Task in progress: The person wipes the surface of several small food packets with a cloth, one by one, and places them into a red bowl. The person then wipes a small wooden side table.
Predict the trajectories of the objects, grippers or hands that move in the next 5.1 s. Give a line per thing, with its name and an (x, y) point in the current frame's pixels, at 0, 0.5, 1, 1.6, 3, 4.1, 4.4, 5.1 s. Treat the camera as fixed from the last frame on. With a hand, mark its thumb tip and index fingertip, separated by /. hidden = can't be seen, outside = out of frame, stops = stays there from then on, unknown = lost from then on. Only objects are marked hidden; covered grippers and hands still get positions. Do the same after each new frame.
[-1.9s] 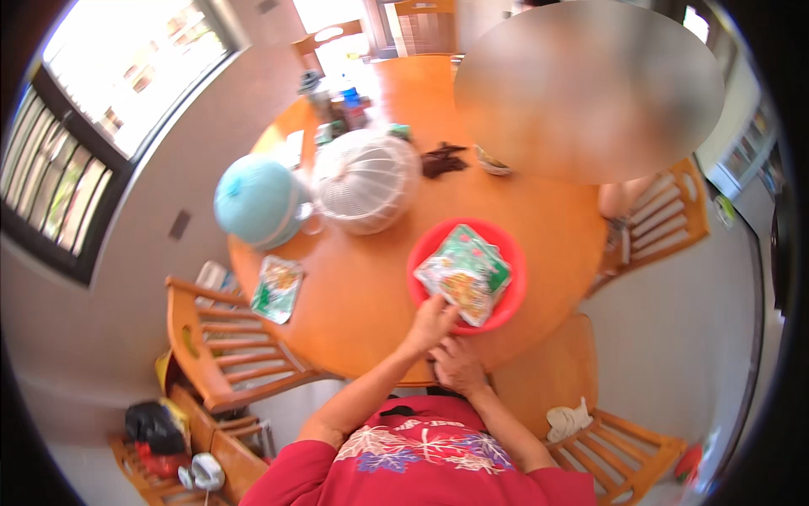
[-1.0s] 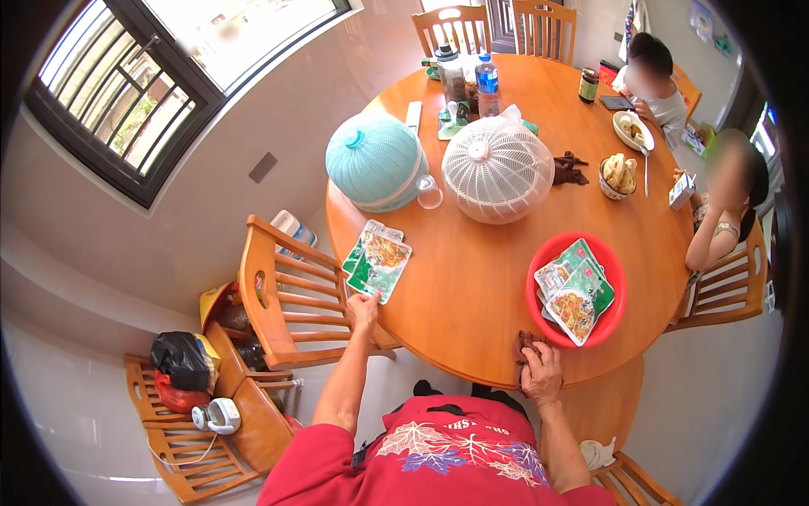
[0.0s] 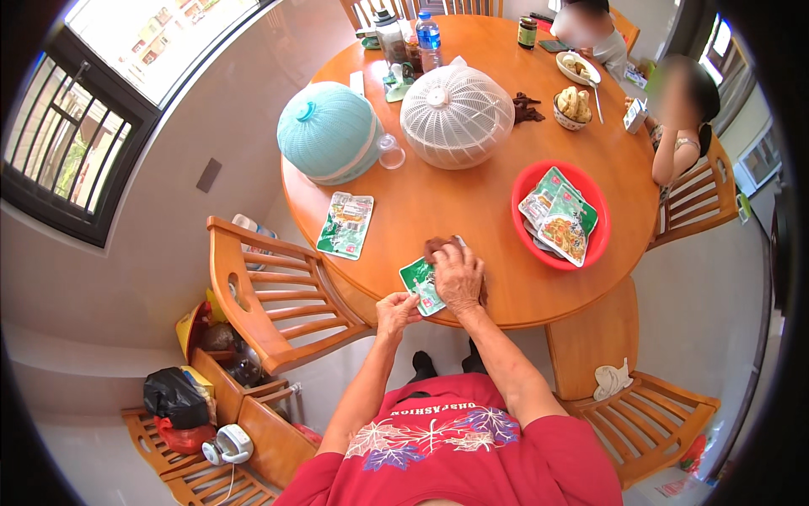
brown cloth: (440, 249) (416, 263) (481, 259) (419, 263) (419, 281) (456, 263) (426, 264) (490, 274)
green and white food packet: (430, 281) (449, 272) (438, 274) (443, 273) (437, 266) (434, 270) (438, 268) (408, 221)
left hand: (416, 294)/(415, 296) (418, 291)/(418, 293) (420, 290)/(419, 292) (425, 285)/(429, 287) (414, 291)/(418, 290) (416, 287)/(418, 290) (413, 285)/(416, 289) (414, 241)/(415, 242)
right hand: (437, 267)/(437, 257) (419, 281)/(416, 269) (473, 274)/(479, 259) (428, 276)/(420, 262) (423, 296)/(415, 280) (465, 281)/(460, 262) (434, 281)/(429, 267) (497, 285)/(496, 267)

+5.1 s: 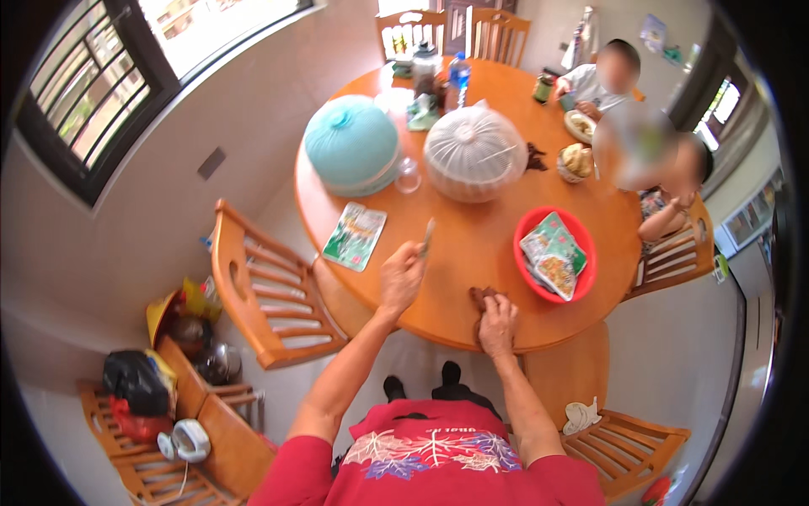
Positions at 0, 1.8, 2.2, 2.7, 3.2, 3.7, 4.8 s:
brown cloth: (482, 301) (438, 288) (414, 294) (461, 274) (449, 279) (470, 309) (430, 274)
green and white food packet: (427, 238) (440, 290) (443, 291) (434, 295) (435, 293) (439, 299) (447, 304)
left hand: (421, 260)/(421, 261) (449, 338)/(449, 316) (449, 343)/(448, 319) (452, 346)/(449, 316) (427, 326)/(422, 305) (448, 274)/(445, 275) (423, 281)/(422, 281)
right hand: (488, 312)/(488, 296) (451, 299)/(445, 286) (429, 297)/(420, 291) (461, 290)/(465, 274) (453, 291)/(451, 279) (429, 304)/(423, 289) (435, 292)/(434, 276)

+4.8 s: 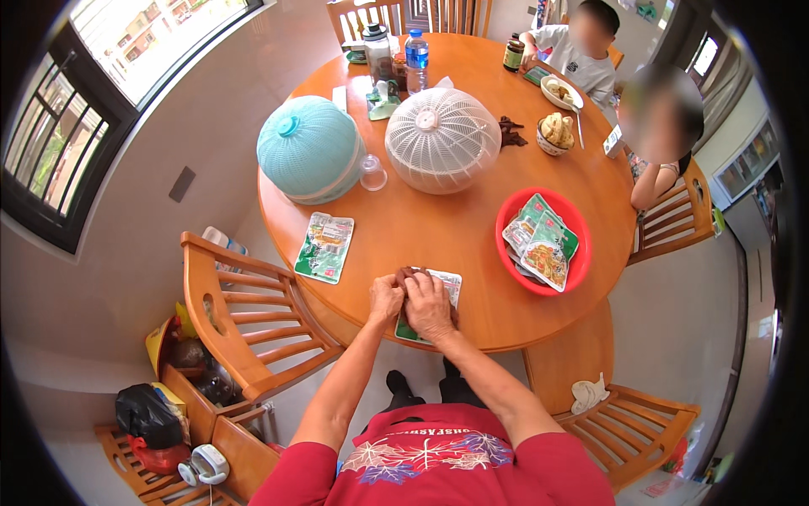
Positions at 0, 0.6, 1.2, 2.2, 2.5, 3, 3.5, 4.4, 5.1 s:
brown cloth: (410, 277) (424, 308) (462, 298) (458, 302) (466, 302) (465, 295) (408, 282) (435, 282) (453, 270)
green and white food packet: (432, 304) (431, 293) (391, 270) (542, 228) stops
green and white food packet: (325, 247) (325, 247) (325, 247) (325, 247) (336, 248) (337, 278) (411, 307) (415, 296) (417, 295)
left hand: (404, 283)/(404, 281) (407, 278)/(406, 280) (367, 260)/(363, 257) (343, 245)/(307, 241) (339, 263)/(301, 263) (329, 299)/(321, 301) (385, 308)/(387, 305) (385, 303)/(386, 299) (385, 302)/(388, 298)
right hand: (417, 295)/(414, 278) (423, 322)/(418, 305) (469, 315)/(467, 297) (469, 320)/(466, 301) (474, 318)/(470, 301) (476, 310)/(473, 296) (415, 291)/(415, 280) (442, 298)/(440, 280) (451, 270)/(454, 261)

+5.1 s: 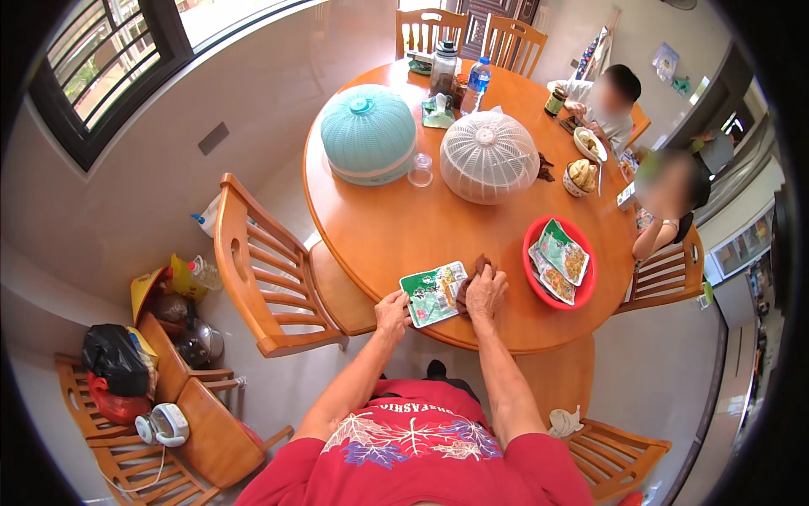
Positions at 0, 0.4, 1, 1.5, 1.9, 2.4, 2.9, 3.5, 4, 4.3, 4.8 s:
brown cloth: (475, 276) (411, 293) (465, 271) (439, 268) (459, 297) (445, 270) (410, 297) (446, 263) (448, 337) (413, 283) (440, 271)
right hand: (473, 276)/(478, 268) (416, 308)/(410, 294) (468, 276)/(475, 268) (440, 278)/(446, 263) (462, 314)/(465, 296) (442, 286)/(445, 270) (413, 305)/(407, 294) (441, 275)/(443, 266) (445, 319)/(437, 311) (416, 303)/(413, 283) (442, 287)/(446, 267)

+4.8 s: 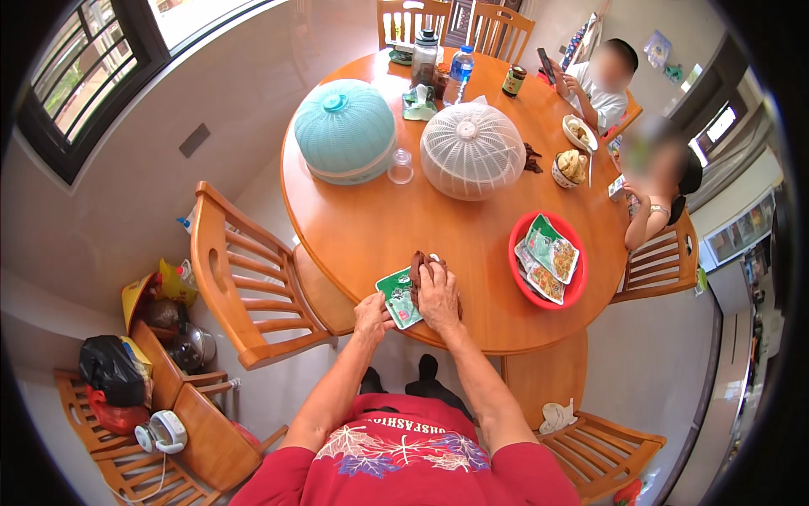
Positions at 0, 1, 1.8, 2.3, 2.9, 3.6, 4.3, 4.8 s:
brown cloth: (421, 269) (448, 323) (494, 309) (417, 275) (410, 272) (430, 279) (448, 291) (398, 282)
green and white food packet: (408, 293) (417, 289) (428, 286) (414, 299) (422, 296) (424, 293) (423, 304) (433, 285)
left hand: (379, 292)/(387, 293) (385, 288)/(390, 290) (421, 312)/(426, 306) (415, 331)/(423, 324) (419, 331)/(426, 322) (441, 340)/(438, 319) (426, 278)/(414, 267) (398, 289)/(401, 291)
right hand: (424, 286)/(427, 265) (452, 324)/(443, 314) (495, 298)/(501, 288) (425, 282)/(421, 271) (421, 280)/(419, 269) (439, 294)/(435, 278) (457, 305)/(453, 289) (408, 293)/(405, 278)

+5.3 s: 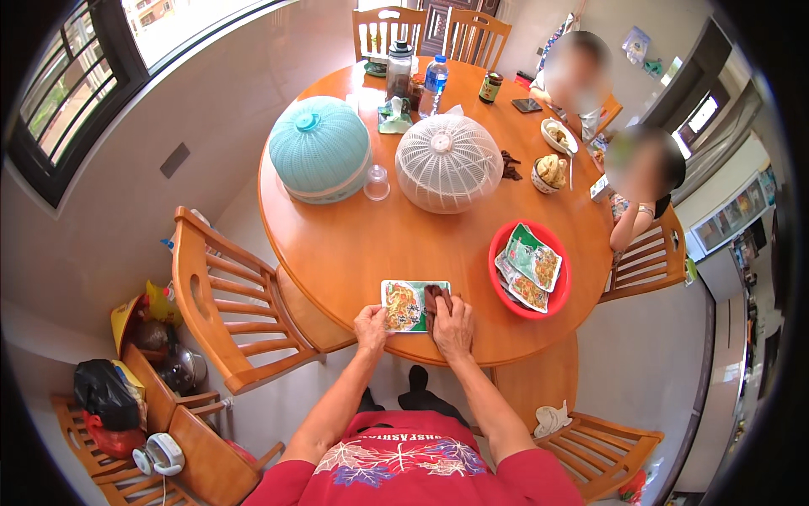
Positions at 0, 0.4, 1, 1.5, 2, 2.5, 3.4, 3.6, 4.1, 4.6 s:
brown cloth: (435, 300) (394, 295) (388, 312) (463, 292) (386, 299) (452, 298) (452, 271) (401, 289) (456, 293) (398, 312)
right hand: (439, 312)/(442, 300) (402, 305)/(399, 293) (398, 324)/(392, 306) (463, 295)/(469, 283) (395, 329)/(387, 307) (453, 301)/(460, 275) (449, 281)/(447, 270) (401, 302)/(397, 293) (462, 274)/(466, 265) (399, 328)/(391, 312)

